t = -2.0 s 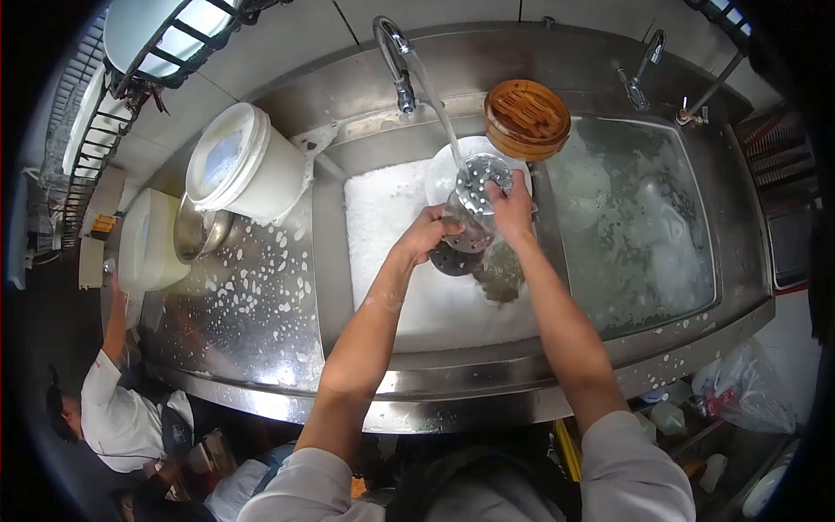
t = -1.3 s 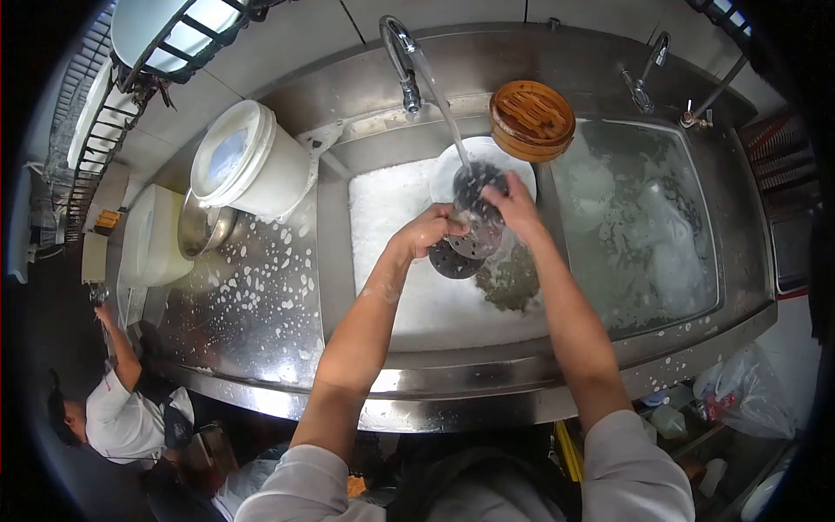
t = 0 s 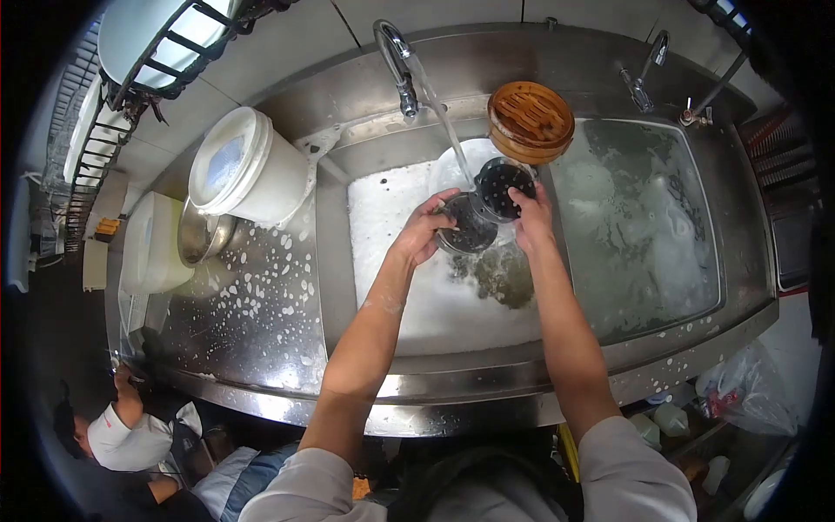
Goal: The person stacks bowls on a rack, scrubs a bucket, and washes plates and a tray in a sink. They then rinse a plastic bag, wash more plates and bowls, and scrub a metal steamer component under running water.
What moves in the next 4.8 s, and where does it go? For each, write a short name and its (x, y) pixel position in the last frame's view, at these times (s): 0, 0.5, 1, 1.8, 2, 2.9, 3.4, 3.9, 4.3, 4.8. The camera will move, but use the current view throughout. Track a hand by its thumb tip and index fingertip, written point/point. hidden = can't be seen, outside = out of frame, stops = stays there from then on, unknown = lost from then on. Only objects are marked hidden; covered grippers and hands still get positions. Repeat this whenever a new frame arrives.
stack of perforated metal steamer discs: (485, 205) (480, 213) (482, 212) (491, 212) (496, 210) (492, 209) (495, 205) (485, 211) (491, 205) (500, 197)
left hand: (457, 212)/(462, 195) (454, 208)/(453, 198) (450, 205)/(446, 200) (452, 217)/(461, 206) (444, 217)/(455, 199) (444, 212)/(457, 195) (441, 201)/(455, 188) (437, 198)/(452, 183) (446, 189)/(466, 179) (442, 183)/(476, 180)
right hand: (511, 188)/(521, 179) (495, 208)/(501, 199) (500, 214)/(504, 201) (517, 200)/(527, 191) (522, 202)/(533, 191) (514, 201)/(526, 193) (507, 205)/(520, 194) (508, 204)/(520, 193) (512, 198)/(525, 188) (514, 195)/(525, 184)

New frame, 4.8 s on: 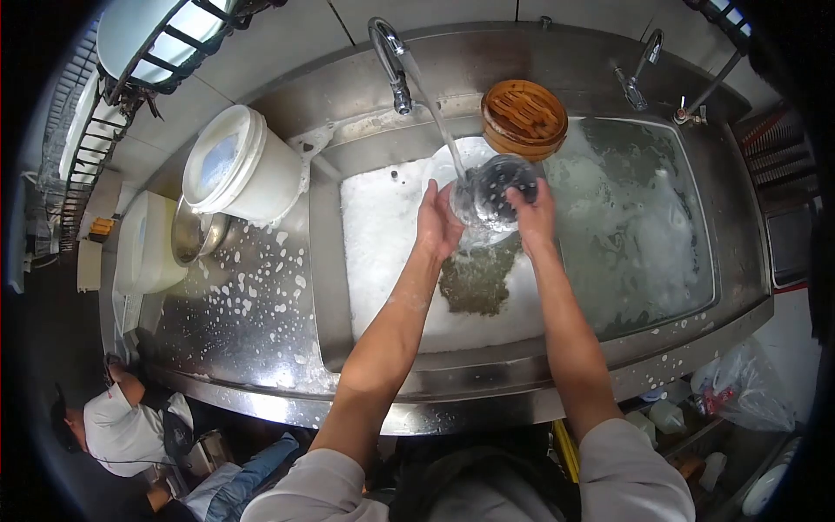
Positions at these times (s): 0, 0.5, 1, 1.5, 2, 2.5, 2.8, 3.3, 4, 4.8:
stack of perforated metal steamer discs: (493, 194) (486, 198) (496, 186) (477, 199) (478, 195) (462, 201) (468, 202) (454, 203) (479, 208) (510, 192)
left hand: (435, 180)/(469, 177) (445, 201)/(455, 182) (447, 209)/(458, 188) (437, 195)/(452, 180) (456, 195)/(466, 182) (439, 183)/(470, 179) (447, 197)/(462, 186) (434, 205)/(447, 193) (451, 203)/(454, 191) (449, 198)/(461, 194)
right hand: (507, 192)/(518, 181) (507, 189)/(518, 182) (509, 177)/(524, 172) (496, 190)/(509, 181) (489, 189)/(497, 180) (471, 187)/(483, 177) (487, 188)/(493, 182) (471, 186)/(476, 175) (500, 195)/(507, 184) (537, 188)/(545, 188)

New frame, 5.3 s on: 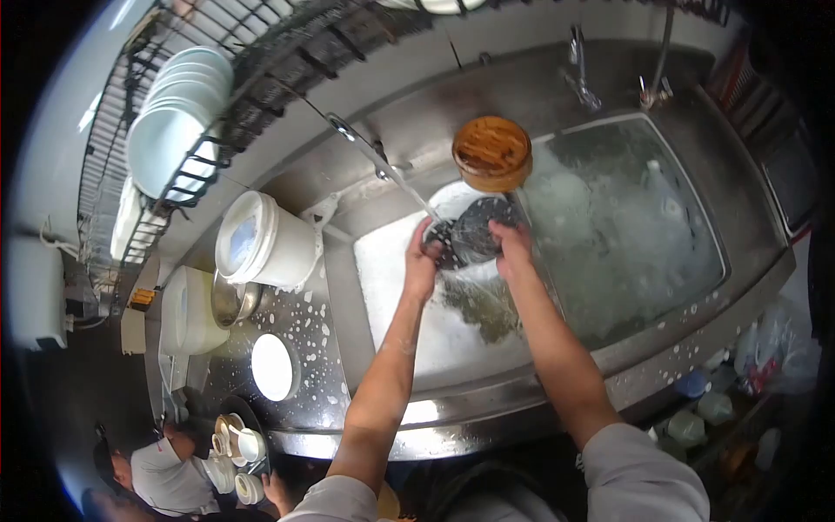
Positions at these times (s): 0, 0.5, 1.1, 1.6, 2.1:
stack of perforated metal steamer discs: (472, 234) (466, 263) (348, 267) (427, 257) (468, 255)
left hand: (441, 248)/(431, 219) (443, 235)/(474, 246) (337, 268)/(381, 256) (413, 247)/(417, 230) (448, 243)/(458, 235)
right hand: (489, 223)/(499, 215) (473, 272)/(478, 254) (379, 273)/(354, 243) (449, 258)/(458, 257) (489, 260)/(490, 256)

